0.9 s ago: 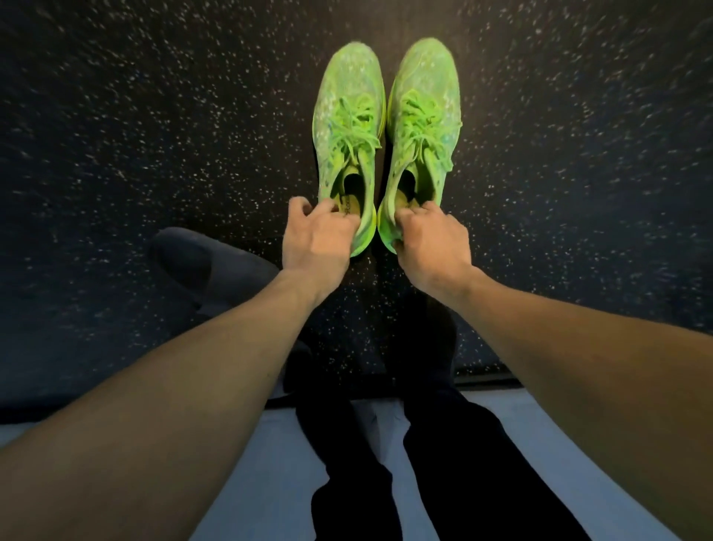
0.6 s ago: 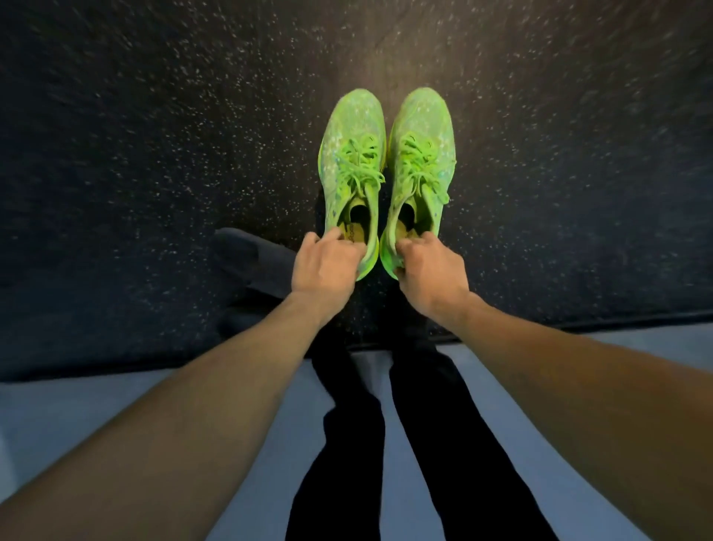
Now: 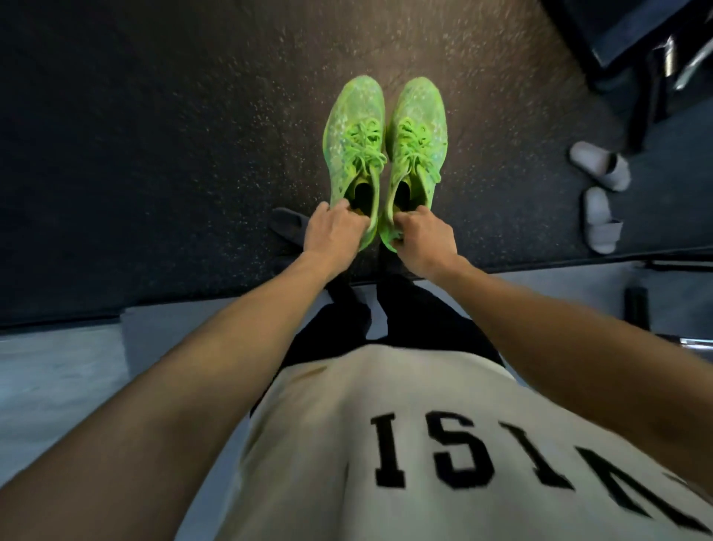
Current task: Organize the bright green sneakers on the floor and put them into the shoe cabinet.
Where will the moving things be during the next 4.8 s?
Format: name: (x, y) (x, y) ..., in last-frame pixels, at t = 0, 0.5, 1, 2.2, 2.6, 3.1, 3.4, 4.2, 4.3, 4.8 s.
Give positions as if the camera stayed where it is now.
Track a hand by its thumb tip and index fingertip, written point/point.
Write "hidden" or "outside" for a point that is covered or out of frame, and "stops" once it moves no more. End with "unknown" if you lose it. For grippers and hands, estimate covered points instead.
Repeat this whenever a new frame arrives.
bright green sneaker: (356, 156) (404, 192) (646, 407) outside outside outside outside outside outside outside
bright green sneaker: (416, 156) (480, 215) (705, 472) outside outside outside outside outside outside outside
left hand: (353, 231)/(359, 233) (387, 280)/(396, 279) (556, 446)/(560, 445) outside outside outside outside outside outside outside
right hand: (397, 239)/(398, 231) (436, 304)/(441, 298) (591, 498)/(587, 493) outside outside outside outside outside outside outside

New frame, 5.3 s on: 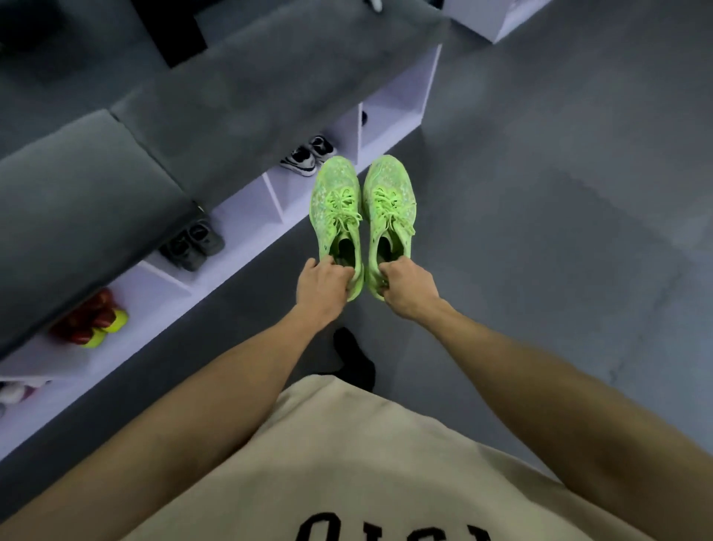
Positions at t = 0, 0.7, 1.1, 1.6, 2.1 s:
bright green sneaker: (338, 221) (259, 196) (268, 231) (248, 230) (231, 215)
bright green sneaker: (389, 221) (290, 170) (290, 210) (265, 215) (247, 204)
left hand: (341, 282)/(343, 283) (297, 228)/(296, 230) (295, 256)/(295, 256) (268, 247)/(264, 242) (245, 228)/(239, 220)
right hand: (381, 280)/(387, 282) (321, 208)/(323, 204) (313, 237)/(314, 236) (280, 236)/(278, 234) (256, 221)/(251, 215)

